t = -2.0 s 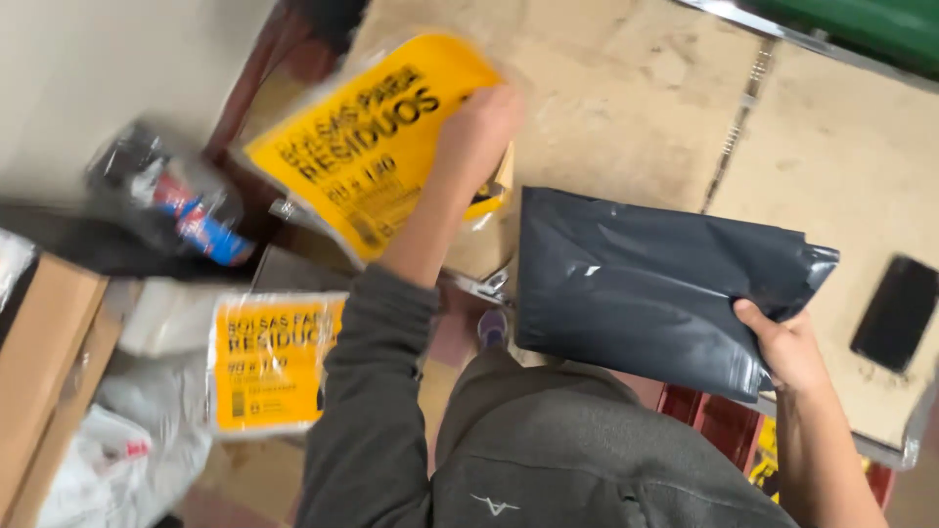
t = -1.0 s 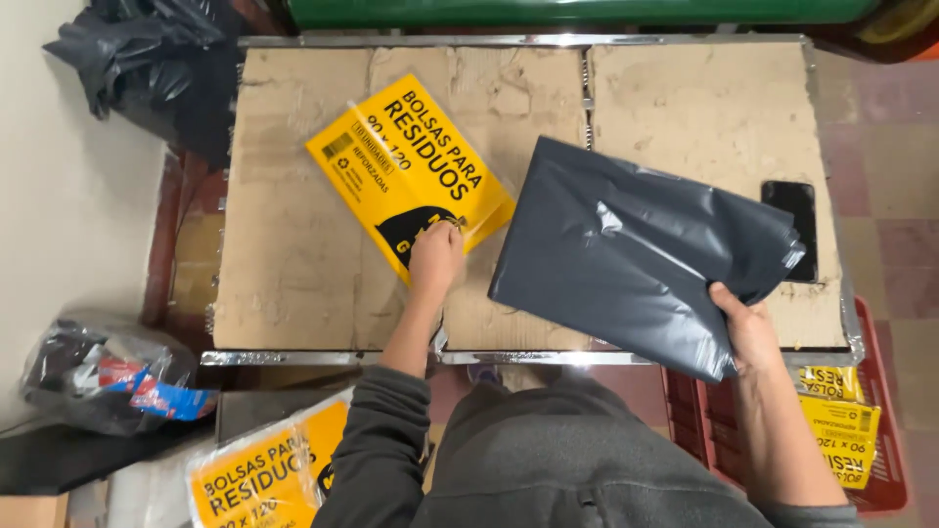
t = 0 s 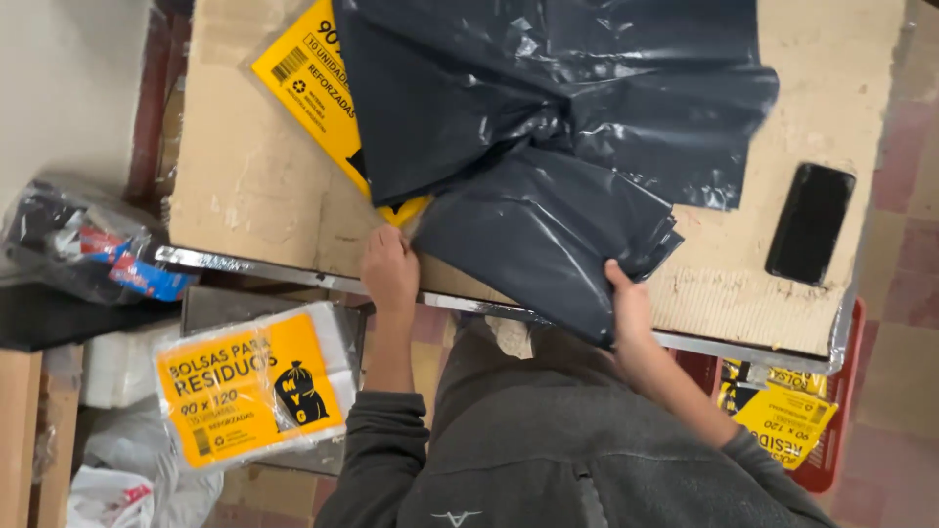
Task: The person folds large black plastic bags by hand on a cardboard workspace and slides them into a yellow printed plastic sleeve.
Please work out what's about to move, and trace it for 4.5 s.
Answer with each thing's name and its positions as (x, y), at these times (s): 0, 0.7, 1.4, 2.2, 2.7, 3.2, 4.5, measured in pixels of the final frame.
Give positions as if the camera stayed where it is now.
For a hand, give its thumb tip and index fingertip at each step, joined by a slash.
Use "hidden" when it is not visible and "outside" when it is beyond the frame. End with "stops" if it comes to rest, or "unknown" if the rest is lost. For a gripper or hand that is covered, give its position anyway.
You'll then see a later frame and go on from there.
yellow printed plastic sleeve: (349, 110) (343, 108) (413, 198) (637, 240) (679, 454) (801, 438) (801, 438)
folded bundle of black bags: (550, 235) (419, 273) (430, 299) (813, 448) outside hidden hidden
large black plastic bags: (558, 81) (558, 81) (558, 81) (558, 81) (558, 81) (558, 81) (604, 216)
left hand: (399, 236)/(393, 236) (327, 243)/(320, 235) (343, 304)/(344, 282) (664, 418)/(695, 405) outside (556, 322)/(562, 316) (444, 218)/(459, 223)
right hand: (613, 262)/(609, 266) (488, 197)/(484, 165) (498, 249)/(501, 250) outside outside (794, 383)/(805, 383) unknown

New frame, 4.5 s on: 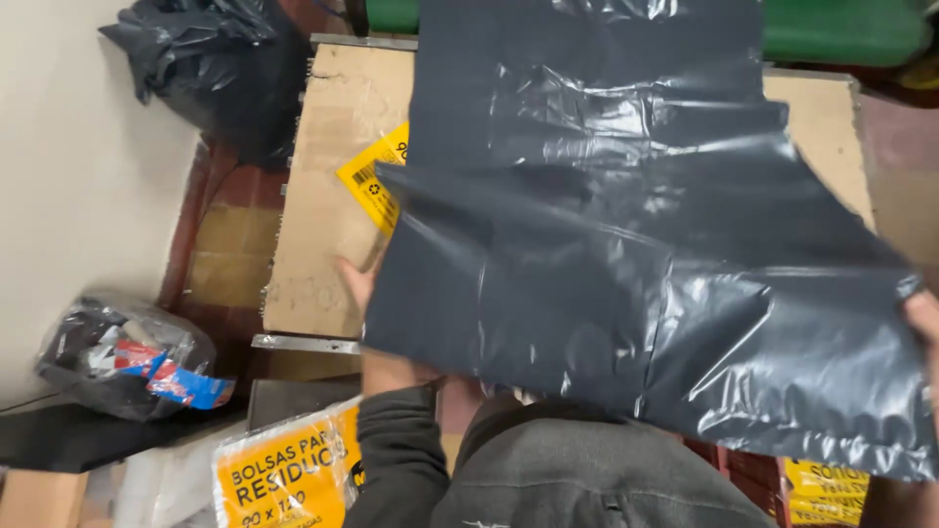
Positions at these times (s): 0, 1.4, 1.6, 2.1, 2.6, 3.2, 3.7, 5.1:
large black plastic bags: (616, 249) (621, 229) (599, 148) (587, 125) (597, 193) (585, 177) (608, 190) (611, 220)
left hand: (468, 270)/(480, 275) (273, 204)/(285, 199) (305, 82)/(329, 86) (389, 221)/(385, 217) (399, 282)/(378, 270) (578, 138)/(577, 107) (434, 66)/(472, 85) (470, 269)/(482, 253)

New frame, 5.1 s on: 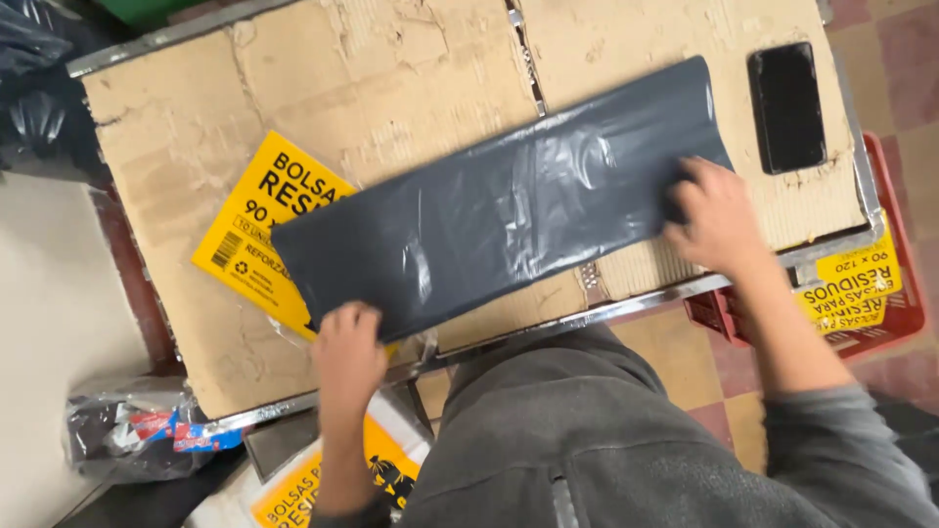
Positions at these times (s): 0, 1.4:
large black plastic bags: (506, 205) (557, 234)
left hand: (378, 326)/(382, 304) (510, 206)/(506, 232)
right hand: (662, 212)/(662, 185) (548, 309)/(537, 294)

